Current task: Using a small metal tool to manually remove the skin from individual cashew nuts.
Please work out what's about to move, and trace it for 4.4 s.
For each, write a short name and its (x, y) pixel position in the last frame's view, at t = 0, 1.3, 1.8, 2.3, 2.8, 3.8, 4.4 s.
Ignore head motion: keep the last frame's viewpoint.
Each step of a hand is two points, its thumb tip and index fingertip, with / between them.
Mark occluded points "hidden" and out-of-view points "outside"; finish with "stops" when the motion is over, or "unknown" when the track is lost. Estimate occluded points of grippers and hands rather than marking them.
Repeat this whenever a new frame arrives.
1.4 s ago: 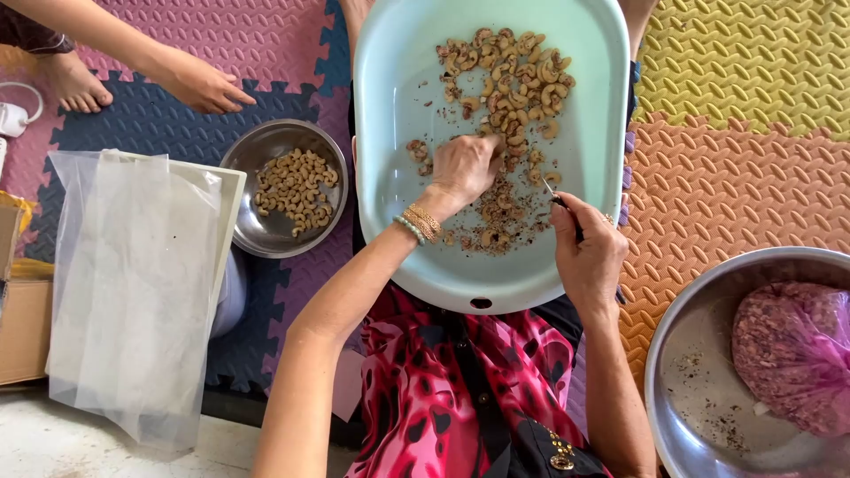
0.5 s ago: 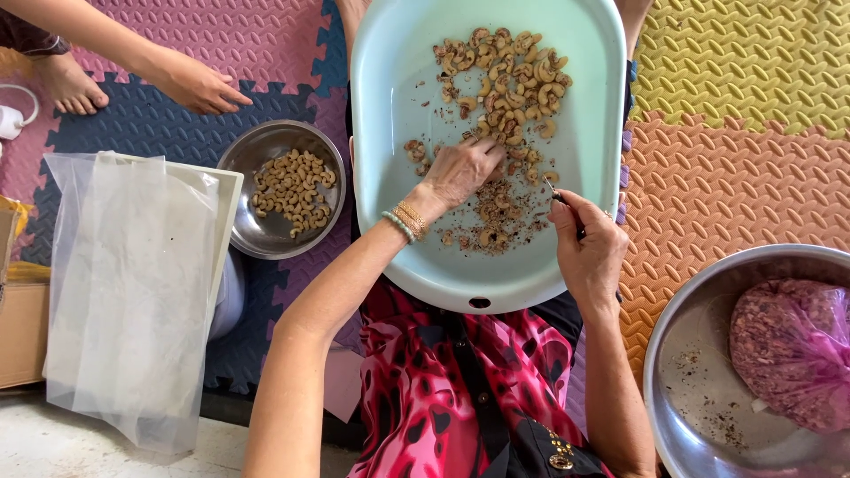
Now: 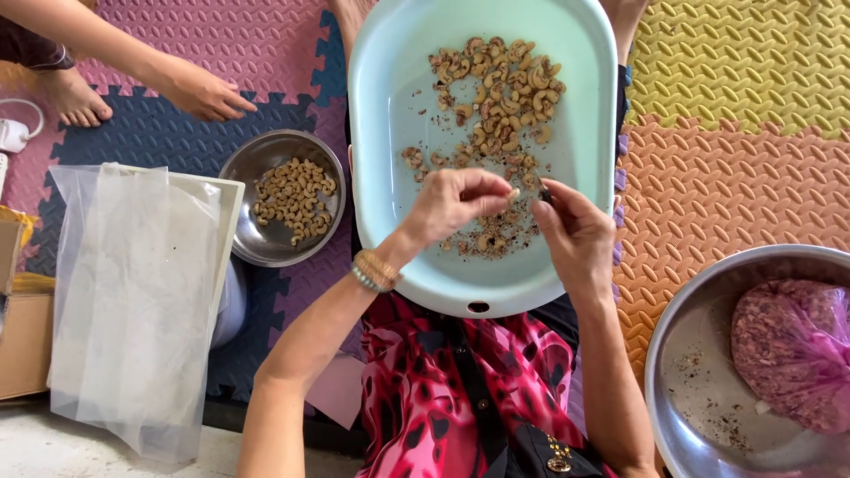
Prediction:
small black-handled peeling knife: (547, 198) (506, 230) (516, 218) (506, 234) (515, 224) (523, 229) (527, 224)
cashew nut: (513, 194) (486, 206) (489, 226) (484, 214) (487, 224) (484, 224) (504, 229)
left hand: (506, 203)/(508, 197) (488, 222)/(480, 199) (492, 241)/(486, 217) (485, 227)/(479, 210) (487, 238)/(481, 217) (485, 237)/(485, 211) (489, 234)/(493, 220)
right hand: (533, 201)/(538, 184) (512, 232)/(504, 214) (521, 221)/(513, 202) (511, 237)/(505, 222) (522, 229)/(513, 215) (522, 231)/(514, 216) (511, 230)/(506, 217)

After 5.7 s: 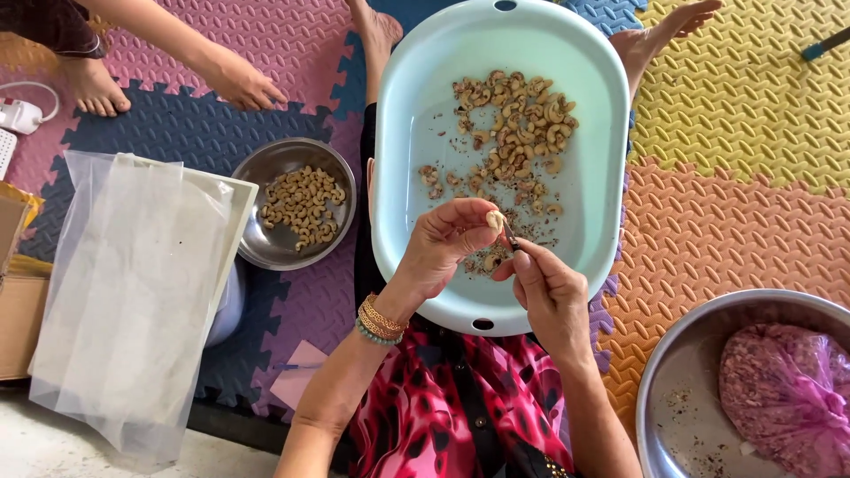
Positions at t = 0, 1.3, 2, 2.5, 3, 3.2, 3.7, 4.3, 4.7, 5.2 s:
small black-handled peeling knife: (513, 243) (508, 255) (513, 254) (513, 253) (512, 251) (512, 252) (512, 252) (513, 249) (521, 241) (537, 257)
cashew nut: (494, 220) (493, 224) (491, 222) (493, 224) (492, 221) (491, 224) (490, 224) (491, 222) (496, 225) (511, 235)
left hand: (496, 231)/(493, 203) (496, 235)/(491, 214) (493, 232)/(483, 214) (494, 234)/(486, 217) (495, 233)/(486, 216) (493, 235)/(486, 218) (492, 235)/(485, 219) (493, 231)/(489, 212) (494, 232)/(493, 214) (509, 245)/(513, 223)
right hand: (523, 259)/(506, 240) (518, 262)/(494, 254) (515, 265)/(510, 241) (515, 261)/(512, 240) (518, 260)/(515, 240) (516, 260)/(512, 242) (519, 260)/(516, 241) (523, 259)/(519, 236) (531, 252)/(528, 231) (518, 247)/(525, 242)

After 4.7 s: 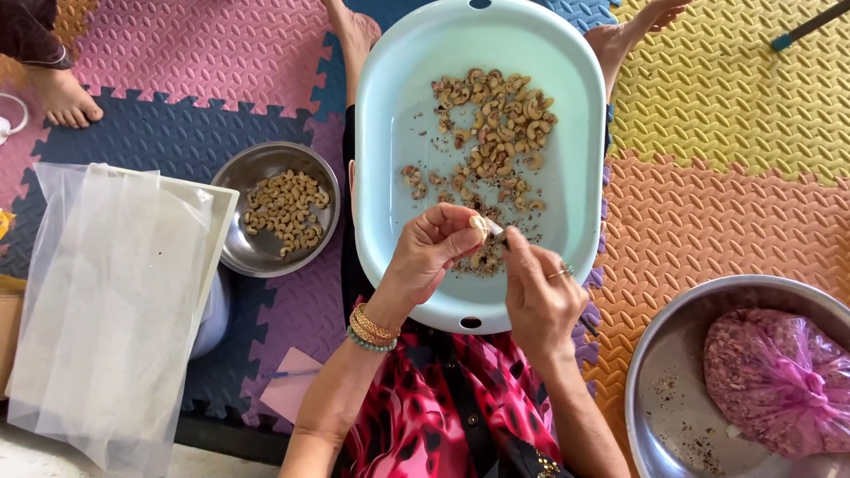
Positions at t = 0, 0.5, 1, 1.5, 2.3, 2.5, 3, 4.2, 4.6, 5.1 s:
small black-handled peeling knife: (503, 239) (520, 255) (535, 251) (544, 249) (513, 249) (509, 248) (507, 247) (510, 260) (513, 264) (545, 260)
cashew nut: (478, 224) (494, 234) (495, 239) (491, 238) (486, 226) (488, 226) (487, 221) (485, 237) (490, 254) (502, 255)
left hand: (476, 231)/(475, 213) (492, 244)/(495, 222) (500, 251)/(493, 226) (487, 240)/(483, 222) (482, 231)/(475, 215) (488, 235)/(483, 222) (486, 238)/(484, 207) (481, 255)/(491, 222) (481, 251)/(492, 237) (498, 256)/(503, 238)
right hand: (514, 250)/(510, 229) (501, 245)/(507, 240) (509, 244)/(510, 237) (517, 249)/(514, 239) (519, 257)/(502, 245) (518, 255)/(500, 248) (518, 256)/(500, 245) (515, 264)/(507, 251) (510, 265)/(506, 254) (515, 251)/(515, 247)

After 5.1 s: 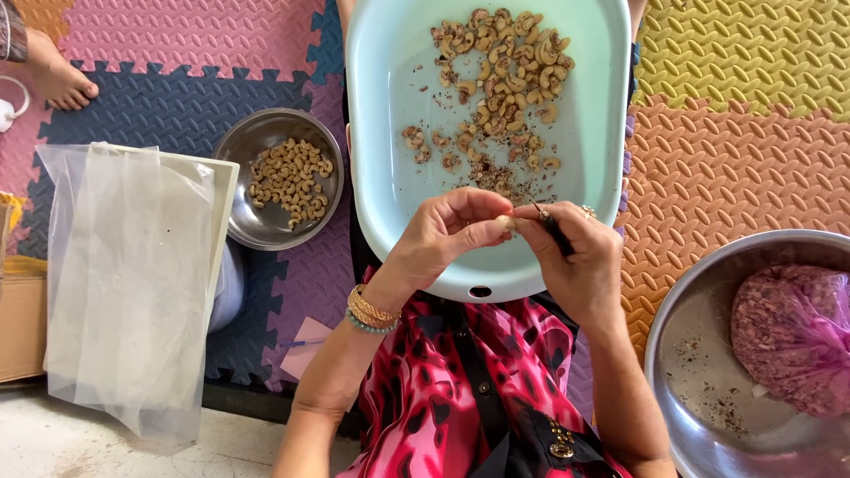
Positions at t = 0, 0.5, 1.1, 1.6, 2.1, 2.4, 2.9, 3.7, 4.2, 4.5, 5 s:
small black-handled peeling knife: (552, 227) (550, 224) (522, 239) (516, 239) (522, 229) (516, 231) (513, 227) stops
cashew nut: (506, 223) (506, 231) (496, 222) (494, 224) (493, 218) (494, 219) (492, 222) (492, 213) stops
left hand: (501, 225)/(506, 205) (501, 251)/(509, 214) (493, 243)/(500, 203) (488, 244)/(496, 207) (488, 237)/(494, 201) (490, 240)/(493, 202) (488, 242)/(492, 206) (484, 230)/(487, 202) (486, 229)/(479, 190) stops
right hand: (520, 219)/(519, 214) (518, 225)/(528, 221) (525, 245)/(517, 233) (518, 240)/(514, 230) (525, 233)/(518, 221) (521, 233)/(515, 224) (518, 228)/(511, 217) (516, 232)/(509, 220) (519, 230)/(512, 217) stops

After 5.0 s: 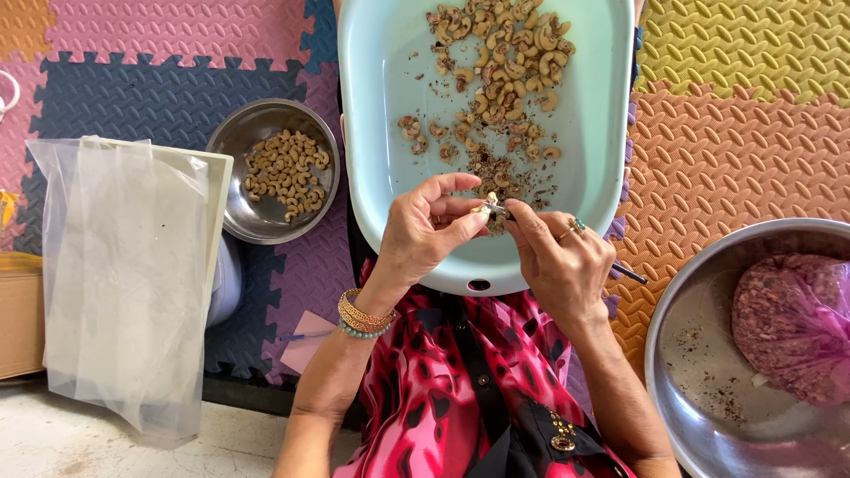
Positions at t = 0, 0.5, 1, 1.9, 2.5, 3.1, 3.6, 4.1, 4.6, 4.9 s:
small black-handled peeling knife: (510, 215) (534, 219) (523, 227) (524, 221) (548, 229) (517, 230) (515, 222) stops
cashew nut: (490, 203) (497, 212) (490, 195) (500, 217) (497, 225) (496, 202) (496, 200) (496, 193) stops
left hand: (482, 218)/(474, 180) (499, 228)/(497, 192) (496, 204)/(490, 179) (490, 213)/(501, 194) (480, 223)/(496, 205) (476, 209)/(489, 187) (477, 208)/(486, 188) stops
right hand: (517, 216)/(513, 204) (502, 211)/(503, 201) (489, 228)/(496, 194) (519, 216)/(506, 204) (510, 224)/(509, 214) (518, 234)/(508, 217) (522, 225)/(516, 211) (517, 222)/(514, 206) stops

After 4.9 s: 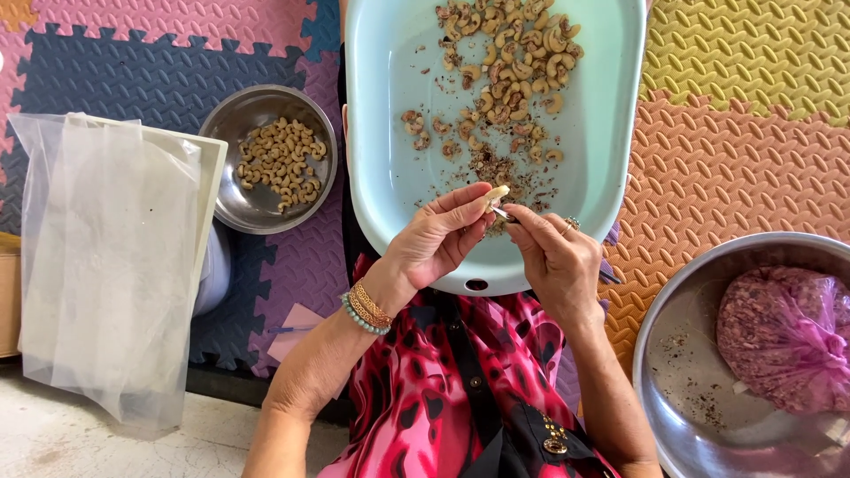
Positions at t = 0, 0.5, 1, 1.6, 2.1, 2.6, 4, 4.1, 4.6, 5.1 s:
small black-handled peeling knife: (513, 219) (516, 209) (541, 210) (536, 217) (541, 211) (511, 220) (511, 217) (510, 218) (512, 219) (510, 232)
left hand: (476, 202)/(483, 186) (479, 200)/(486, 183) (490, 201)/(495, 186) (490, 195)/(493, 182) (495, 217)/(498, 190) (485, 207)/(487, 182) (491, 212)/(490, 186) stops
right hand: (513, 224)/(509, 208) (520, 215)/(516, 196) (516, 209)/(522, 197) (504, 215)/(510, 208) (514, 212)/(515, 197) (519, 229)/(504, 218) (520, 225)/(505, 216) (521, 227)/(503, 221) (523, 223)/(500, 223) (524, 225)/(498, 230)

